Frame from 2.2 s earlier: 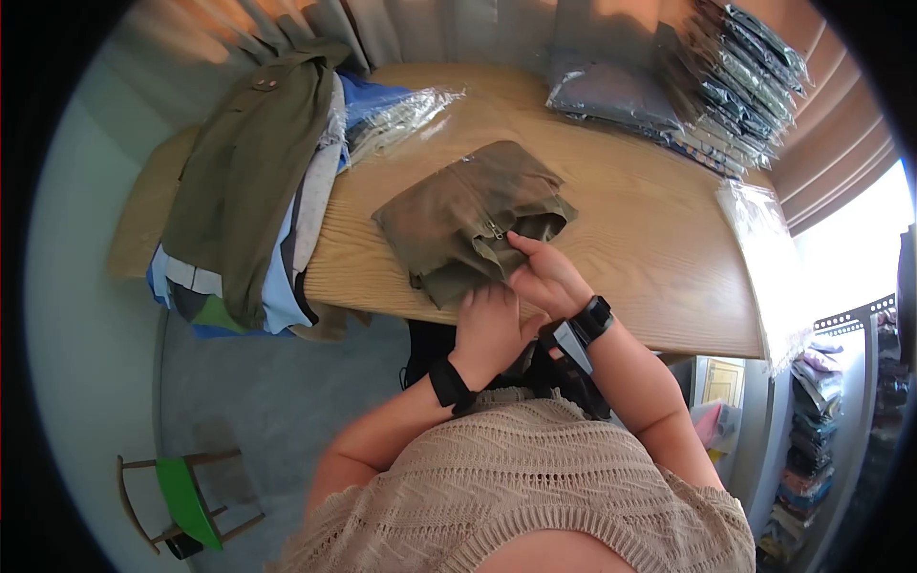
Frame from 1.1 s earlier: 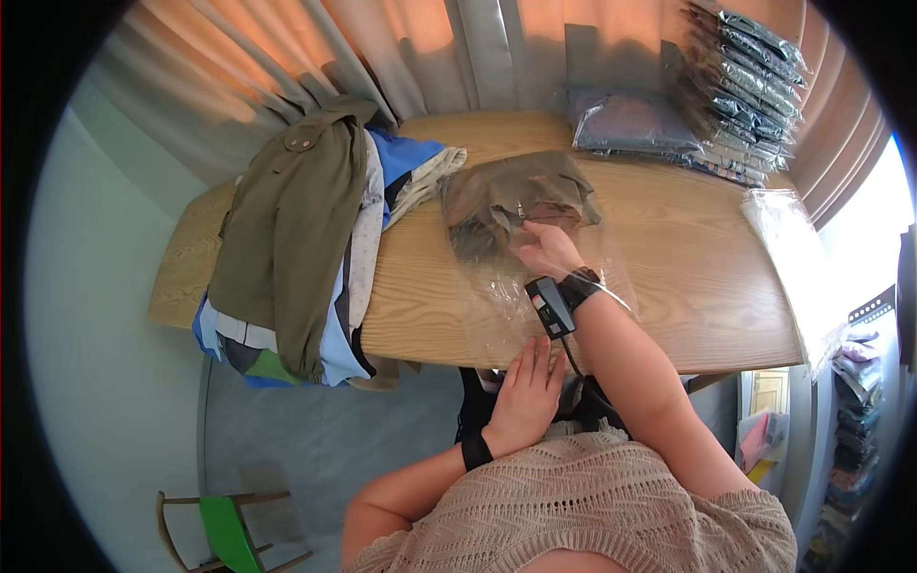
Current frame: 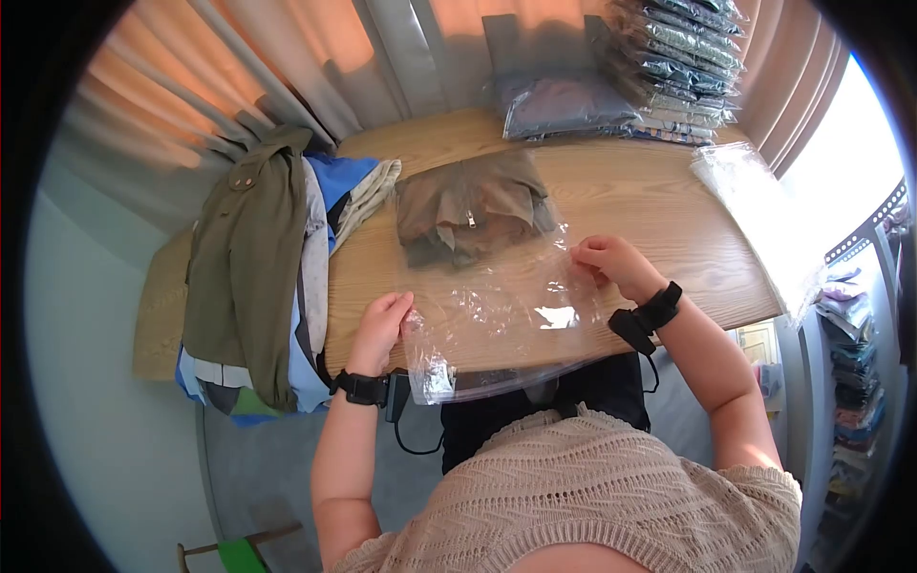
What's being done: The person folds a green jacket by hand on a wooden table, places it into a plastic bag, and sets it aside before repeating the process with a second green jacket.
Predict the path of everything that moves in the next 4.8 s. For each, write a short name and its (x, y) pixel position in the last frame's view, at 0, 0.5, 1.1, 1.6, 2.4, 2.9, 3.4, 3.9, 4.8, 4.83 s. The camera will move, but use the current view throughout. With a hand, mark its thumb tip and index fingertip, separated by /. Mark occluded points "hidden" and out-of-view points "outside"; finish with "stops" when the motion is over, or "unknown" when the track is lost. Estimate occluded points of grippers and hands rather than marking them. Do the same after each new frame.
folded olive green jacket with zipper: (474, 206) (494, 245) (497, 248) (510, 285) (500, 281) (501, 274) (502, 270) (509, 267) (493, 265) (494, 266)
clear plastic bag: (491, 272) (512, 321) (519, 306) (508, 279) (503, 278) (501, 272) (502, 270) (512, 265) (493, 266) (494, 266)
left hand: (406, 290)/(413, 311) (401, 332)/(402, 304) (429, 332)/(436, 324) (408, 330)/(427, 351) (406, 319)/(403, 310) (495, 330)/(491, 277) (496, 330)/(493, 280) (495, 316)/(492, 257) unknown
right hand: (573, 248)/(575, 264) (626, 285)/(616, 249) (603, 294)/(585, 287) (605, 285)/(606, 315) (510, 312)/(509, 272) (530, 303)/(513, 267) (530, 301)/(514, 267) (511, 321)/(499, 284) (536, 311)/(511, 275) (536, 312)/(511, 275)

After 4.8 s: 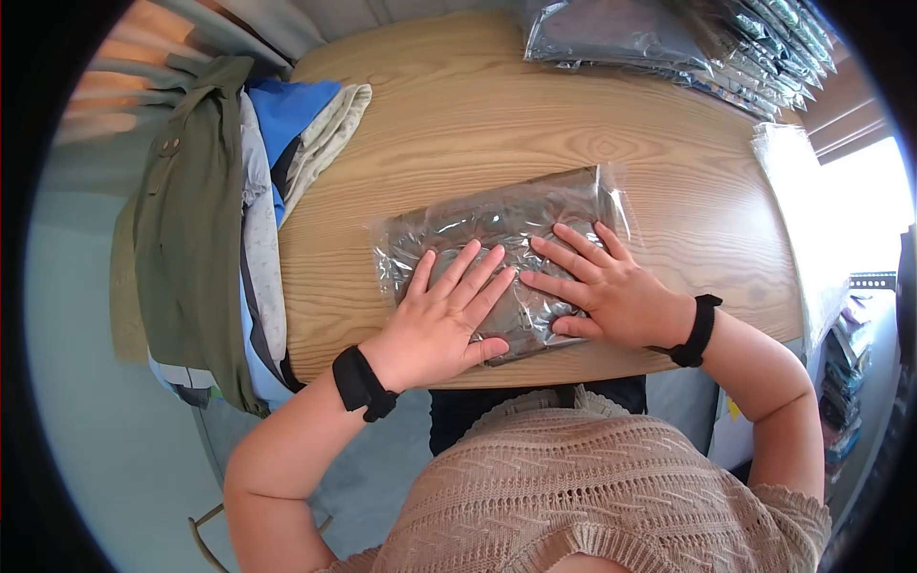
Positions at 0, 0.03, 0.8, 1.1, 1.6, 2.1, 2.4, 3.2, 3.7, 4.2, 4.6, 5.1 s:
folded olive green jacket with zipper: (502, 258) (503, 259) (523, 295) (518, 278) (514, 289) (491, 240) (481, 205) (543, 261) (540, 254) (537, 251) (537, 252) (533, 241)
clear plastic bag: (502, 258) (503, 259) (523, 295) (518, 278) (514, 289) (491, 240) (481, 205) (540, 261) (537, 254) (533, 251) (534, 252) (533, 241)
right hand: (555, 330)/(527, 276) (555, 331)/(527, 277) (651, 318)/(638, 293) (639, 339)/(621, 304) (670, 325)/(665, 228) (598, 220)/(591, 190) (606, 211)/(599, 188) (643, 308)/(661, 249) (643, 311)/(653, 262) (645, 310)/(652, 265) (643, 309)/(653, 264) (687, 251)/(680, 231)

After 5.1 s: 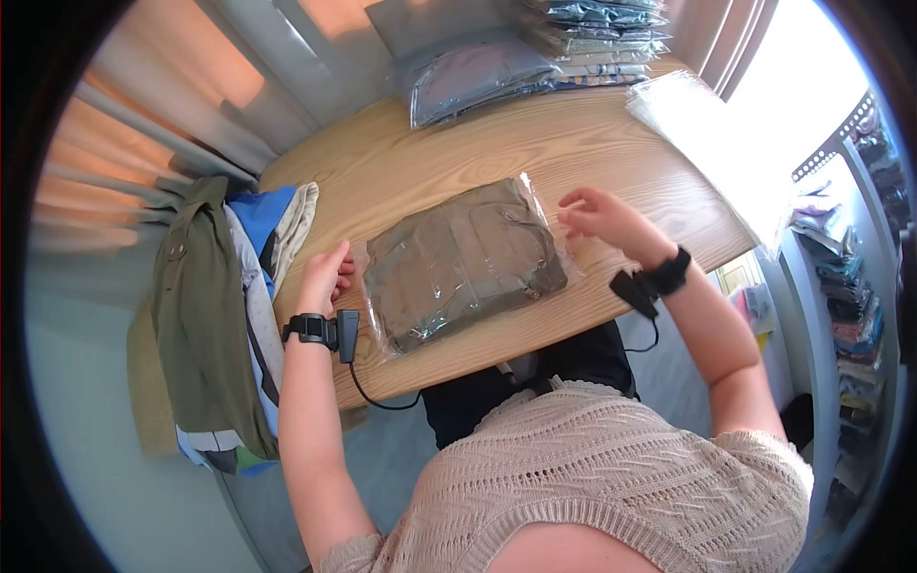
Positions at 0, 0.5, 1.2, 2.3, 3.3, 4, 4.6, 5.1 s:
folded olive green jacket with zipper: (461, 262) (460, 262) (465, 261) (594, 272) (611, 272) (502, 101) (469, 52) (464, 48)
clear plastic bag: (461, 262) (460, 262) (465, 261) (587, 274) (604, 272) (502, 101) (469, 52) (464, 48)
left hand: (345, 240)/(350, 261) (353, 245)/(354, 261) (356, 245)/(356, 261) (528, 378)/(535, 301) (489, 325)/(482, 285) (414, 345)/(405, 332) (422, 343)/(413, 335) (421, 340)/(411, 334)
right hand: (560, 211)/(560, 202) (518, 170)/(531, 187) (541, 182)/(545, 176) (686, 282)/(676, 282) (648, 298)/(628, 296) (537, 86)/(517, 91) (473, 46)/(466, 48) (471, 57)/(467, 69)

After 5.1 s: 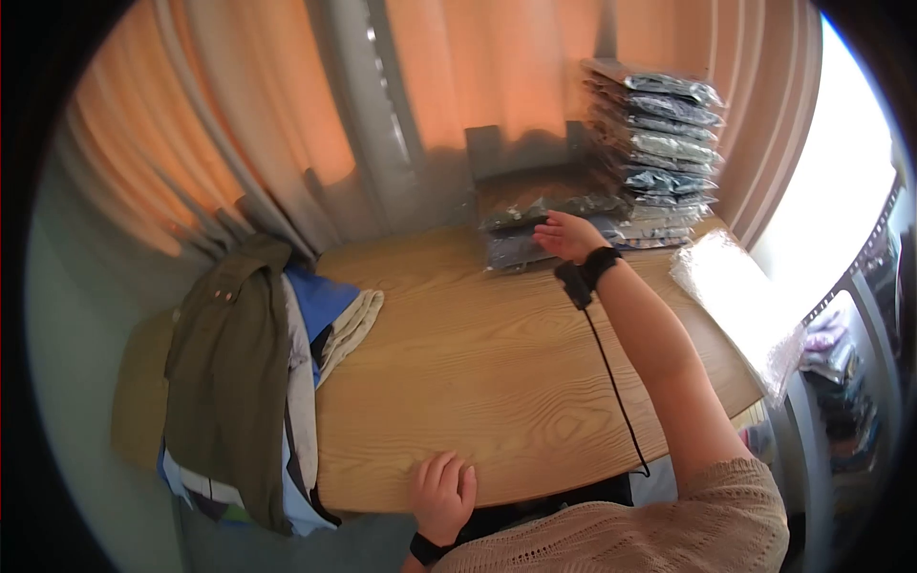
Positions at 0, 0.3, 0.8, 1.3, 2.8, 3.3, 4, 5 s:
olive green jacket with snap buttons: (229, 372) (229, 372) (226, 373) (235, 413) (453, 438) (530, 408) (501, 402) (522, 408)
left hand: (470, 471)/(461, 463) (456, 468)/(450, 457) (275, 426)/(250, 406) (318, 456)/(302, 435) (325, 411)/(319, 405) (420, 398)/(415, 369) (359, 355)/(343, 347) (348, 525)/(353, 525)
right hand: (551, 210)/(543, 220) (524, 285)/(513, 290) (537, 324)/(527, 327) (528, 331)/(517, 336) (622, 375)/(614, 355) (690, 337)/(697, 306) (579, 265)/(574, 252) (701, 455)/(690, 467)

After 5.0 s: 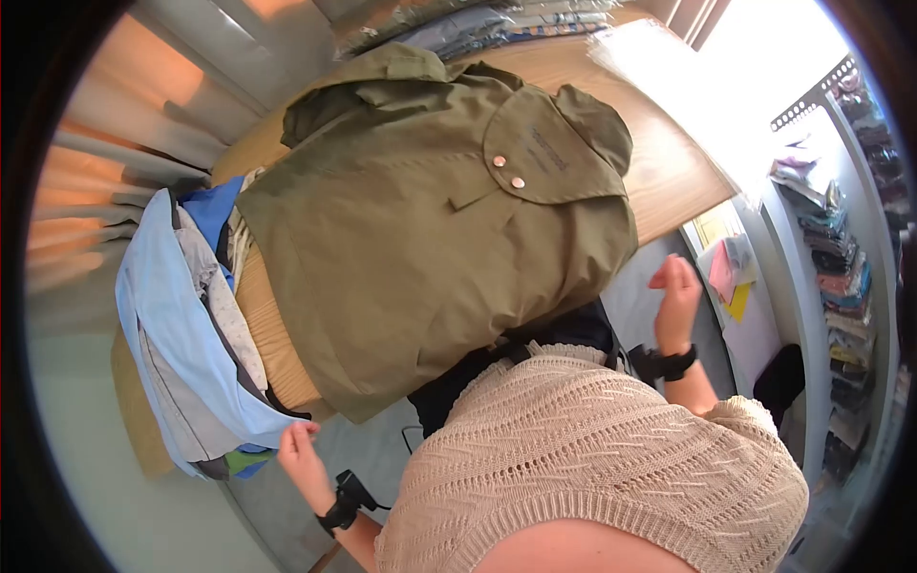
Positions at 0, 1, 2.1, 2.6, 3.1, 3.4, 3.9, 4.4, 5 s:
olive green jacket with snap buttons: (430, 229) (449, 252) (440, 224) (434, 225) (438, 212) (437, 210) (452, 206) (483, 192) (471, 195)
left hand: (300, 424)/(308, 420) (319, 423)/(309, 405) (304, 338)/(290, 318) (310, 336)/(292, 309) (312, 330)/(299, 298) (310, 327)/(297, 310) (295, 288)/(287, 259) (494, 112)/(501, 94) (426, 95)/(426, 72)
right hand: (668, 258)/(658, 274) (612, 314)/(598, 302) (615, 287)/(615, 268) (569, 104)/(543, 102) (575, 170)/(576, 150) (566, 164)/(563, 147) (640, 183)/(625, 185) (650, 175)/(633, 193) (635, 197)/(638, 194)

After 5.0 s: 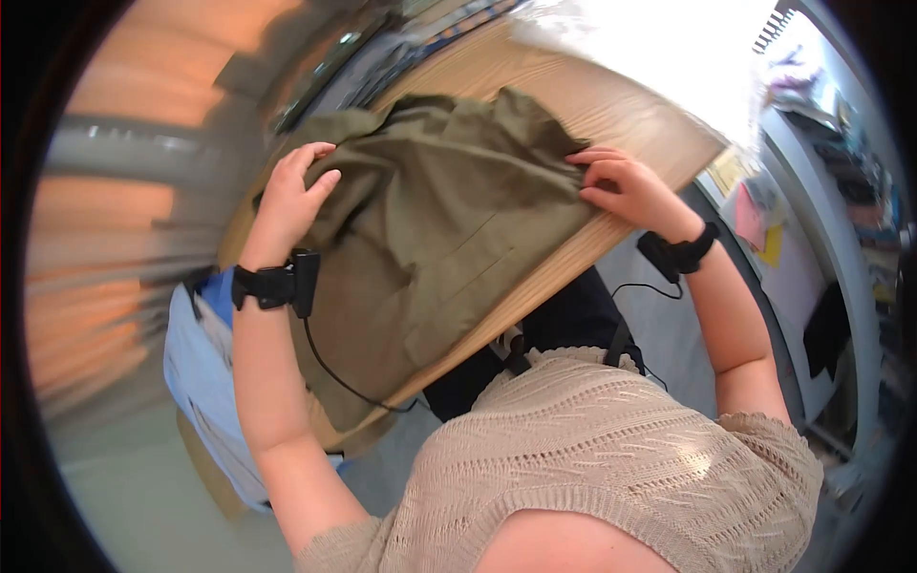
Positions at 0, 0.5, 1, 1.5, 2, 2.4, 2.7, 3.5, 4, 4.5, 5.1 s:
olive green jacket with snap buttons: (415, 244) (380, 268) (390, 261) (412, 238) (398, 261) (388, 276) (385, 276) (361, 295) (383, 266) (321, 302) (370, 274)
left hand: (331, 174)/(327, 148) (313, 375)/(308, 369) (278, 351)/(263, 345) (318, 199)/(308, 172) (257, 349)/(257, 337) (302, 395)/(303, 383) (332, 402)/(334, 393) (331, 409)/(311, 380) (383, 380)/(347, 345) (226, 373)/(198, 339) (254, 291)/(255, 281)
right hand: (588, 196)/(592, 190) (584, 192)/(590, 188) (587, 195)/(593, 189) (588, 203)/(599, 188) (592, 203)/(599, 190) (592, 203)/(594, 188) (593, 201)/(594, 187) (528, 244)/(503, 210) (509, 253)/(504, 207) (359, 182)/(352, 143) (287, 149)/(299, 140)

